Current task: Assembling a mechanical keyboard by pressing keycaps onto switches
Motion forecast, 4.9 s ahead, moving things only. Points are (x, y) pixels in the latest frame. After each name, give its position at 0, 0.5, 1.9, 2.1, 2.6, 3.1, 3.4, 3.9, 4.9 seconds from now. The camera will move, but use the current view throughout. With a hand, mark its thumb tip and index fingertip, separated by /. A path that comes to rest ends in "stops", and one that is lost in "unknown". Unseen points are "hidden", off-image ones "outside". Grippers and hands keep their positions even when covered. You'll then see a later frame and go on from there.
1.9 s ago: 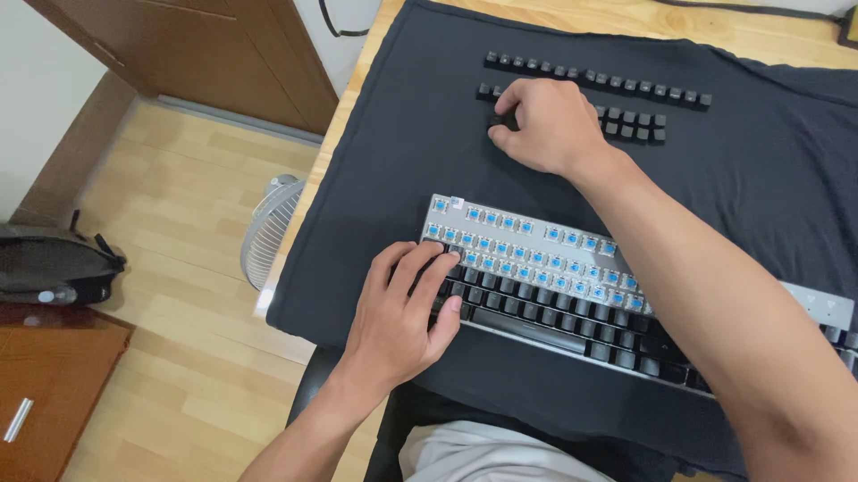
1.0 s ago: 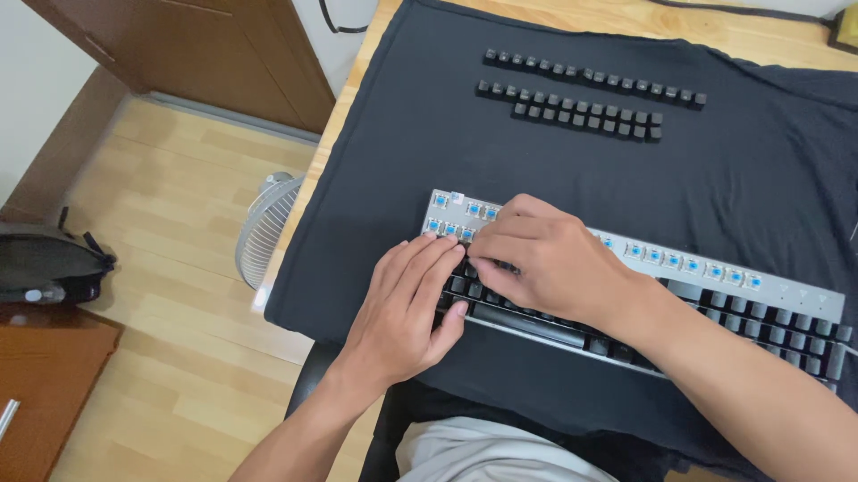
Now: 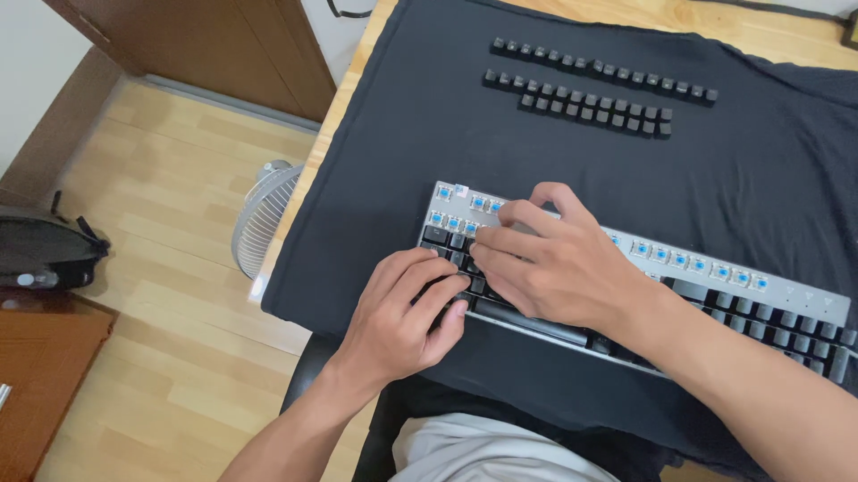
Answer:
black keycap: (527, 100) (527, 100) (536, 105) (534, 108) (528, 196) (501, 249) (498, 249) (501, 252) hidden
left hand: (467, 300)/(469, 279) (498, 309)/(482, 247) (494, 314)/(482, 250) (496, 316)/(493, 251) (501, 318)/(497, 252) (496, 311)/(482, 251) (494, 310)/(479, 253) (490, 310)/(483, 269) (518, 313)/(497, 254)
right hand: (479, 254)/(483, 254) (522, 182)/(524, 192) (515, 117)/(524, 110) (515, 119)/(521, 107) (517, 208)/(524, 193) (499, 257)/(498, 252) (491, 257)/(493, 249) (493, 268)/(498, 254) (518, 234)/(514, 235)

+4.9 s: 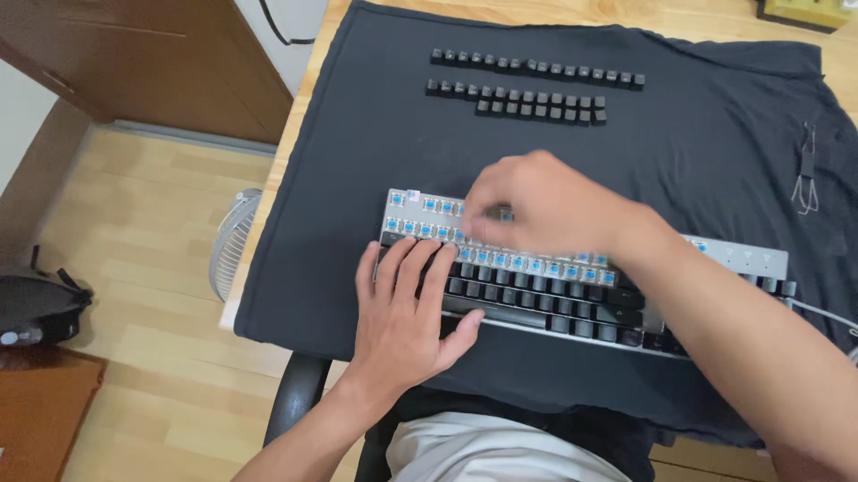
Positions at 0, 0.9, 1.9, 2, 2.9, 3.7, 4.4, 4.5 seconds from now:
black keycap: (483, 106) (478, 119) (471, 247) stops
left hand: (478, 306)/(450, 252) (472, 305)/(451, 252) (472, 304)/(453, 248) (473, 304)/(452, 248) (470, 303)/(453, 255) (478, 315)/(460, 257) (475, 329)/(482, 308) (473, 328)/(479, 310)
right hand: (468, 231)/(466, 233) (477, 127)/(485, 124) (475, 256)/(475, 254) (471, 258)/(472, 252) (461, 267)/(474, 260) (488, 295)/(467, 254) (508, 131)/(502, 104) (505, 130)/(501, 106)

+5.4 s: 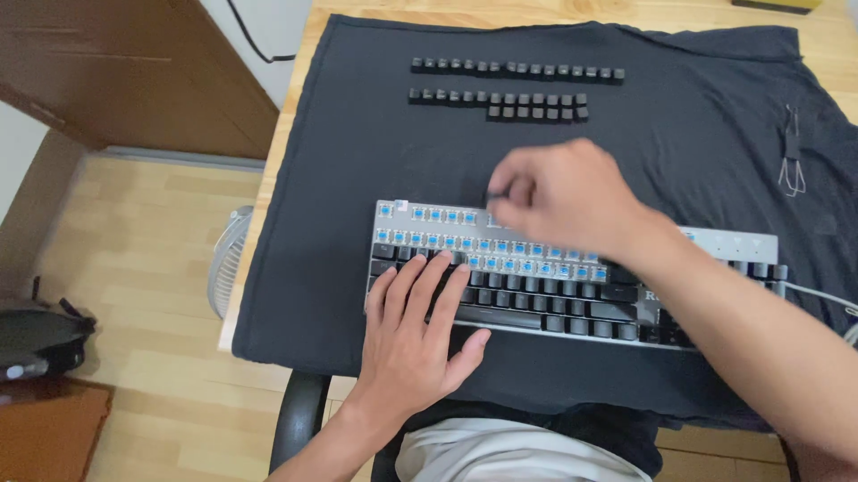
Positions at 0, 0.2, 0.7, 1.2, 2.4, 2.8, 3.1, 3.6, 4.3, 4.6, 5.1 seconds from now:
black keycap: (493, 199) (483, 256) (477, 256) (478, 259) (475, 258) (476, 258) hidden hidden hidden (475, 258) (475, 258)
black keycap: (493, 111) (493, 111) (493, 111) (493, 111) (493, 111) (493, 111) (493, 111) (493, 111) (491, 127) (504, 193) (497, 259)
left hand: (485, 326)/(464, 271) (489, 313)/(464, 257) (489, 312)/(474, 265) (495, 308)/(477, 261) (454, 285)/(480, 260) (459, 283)/(479, 259) (466, 289)/(478, 260) (466, 286)/(472, 263) (471, 290)/(477, 263) (474, 296)/(480, 267) (480, 297)/(489, 253)
right hand: (495, 204)/(493, 194) (493, 262)/(486, 250) (494, 270)/(477, 251) (528, 268)/(515, 240) (544, 274)/(529, 256) (541, 272)/(528, 255) (527, 213)/(515, 199) (498, 132)/(498, 108) (491, 135)/(492, 126) (510, 208)/(508, 192) (508, 271)/(502, 261)

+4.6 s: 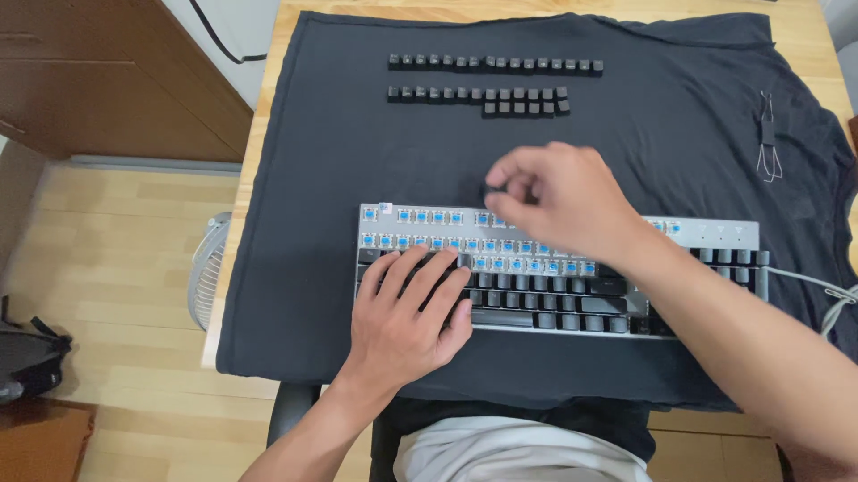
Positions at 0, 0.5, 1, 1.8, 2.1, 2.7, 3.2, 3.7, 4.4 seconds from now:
black keycap: (491, 191) (487, 260) (482, 260) (482, 261) (482, 261) hidden hidden hidden hidden
black keycap: (489, 108) (489, 108) (489, 108) (489, 108) (489, 108) (489, 108) (488, 127) (509, 235) (501, 262)
left hand: (466, 298)/(470, 268) (472, 298)/(478, 253) (474, 298)/(484, 259) (480, 299)/(480, 264) (484, 294)/(479, 263) (476, 304)/(478, 257) (481, 307)/(486, 261) (482, 304)/(483, 262) (487, 308)/(497, 260)
right hand: (498, 206)/(494, 190) (498, 271)/(492, 260) (503, 275)/(492, 257) (552, 236)/(545, 220) (529, 179)/(524, 164) (496, 131)/(493, 104) (493, 138)/(487, 123) (508, 243)/(508, 229) (503, 270)/(494, 263)

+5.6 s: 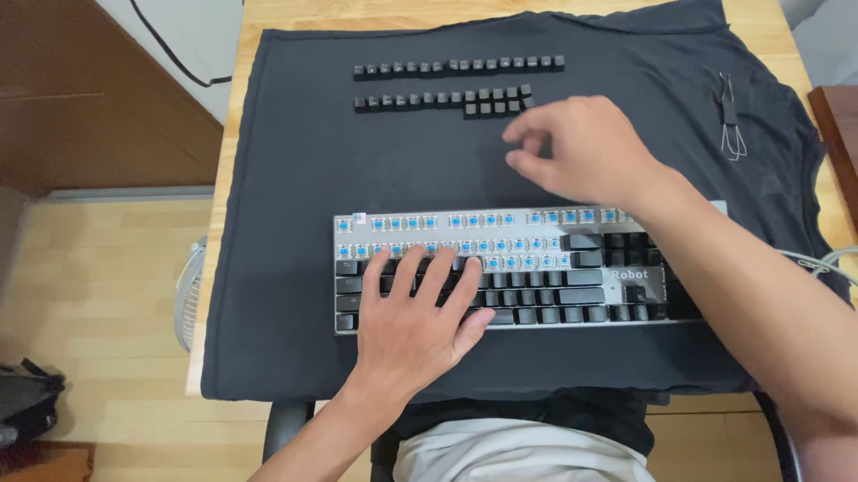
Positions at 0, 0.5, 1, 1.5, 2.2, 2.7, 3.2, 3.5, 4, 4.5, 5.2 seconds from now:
black keycap: (471, 110) (471, 110) (469, 132) (497, 187) (497, 261) (496, 266) (498, 264) (501, 263) hidden hidden hidden
black keycap: (485, 108) (485, 108) (485, 108) (485, 108) (485, 108) (485, 108) (485, 108) (485, 108) (485, 108) (485, 108) (492, 147)
left hand: (484, 304)/(474, 265) (483, 299)/(472, 266) (491, 314)/(481, 262) (491, 314)/(470, 269) (498, 305)/(490, 266) (495, 298)/(491, 266) (496, 300)/(494, 264) (504, 308)/(494, 265) stops
right hand: (517, 156)/(510, 145) (479, 130)/(474, 107) (472, 139)/(474, 130) (496, 196)/(498, 187) (495, 272)/(494, 257) (537, 228)/(530, 207) (550, 213)/(540, 200) (552, 212)/(541, 200) (510, 144)/(501, 118) (491, 131)/(488, 106) (492, 154)/(497, 146)

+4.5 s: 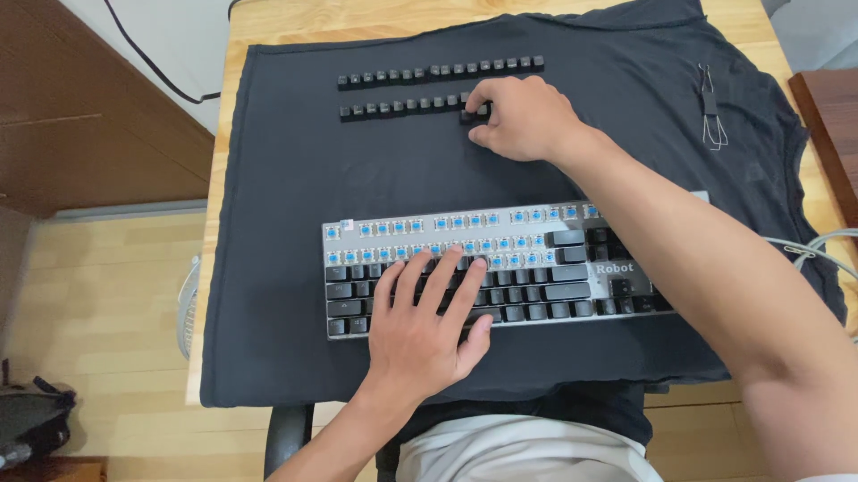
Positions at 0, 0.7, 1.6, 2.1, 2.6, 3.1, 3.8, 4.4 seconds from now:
black keycap: (466, 116) (474, 148) (500, 251) (496, 260) (497, 259) (495, 261) (495, 261) hidden
black keycap: (481, 112) (481, 112) (481, 112) (481, 112) (481, 112) (481, 112) (479, 119) (512, 179)
left hand: (484, 308)/(481, 264) (486, 307)/(482, 266) (490, 258)/(483, 264) (484, 247)/(471, 254) (483, 248)/(469, 258) (501, 235)/(495, 226) (496, 233)/(493, 211) (503, 251)/(494, 209)
right hand: (475, 132)/(471, 108) (475, 155)/(480, 147) (511, 271)/(509, 263) (548, 230)/(541, 208) (548, 199)/(545, 180) (498, 129)/(496, 116) (484, 127)/(479, 113) (520, 194)/(516, 177)

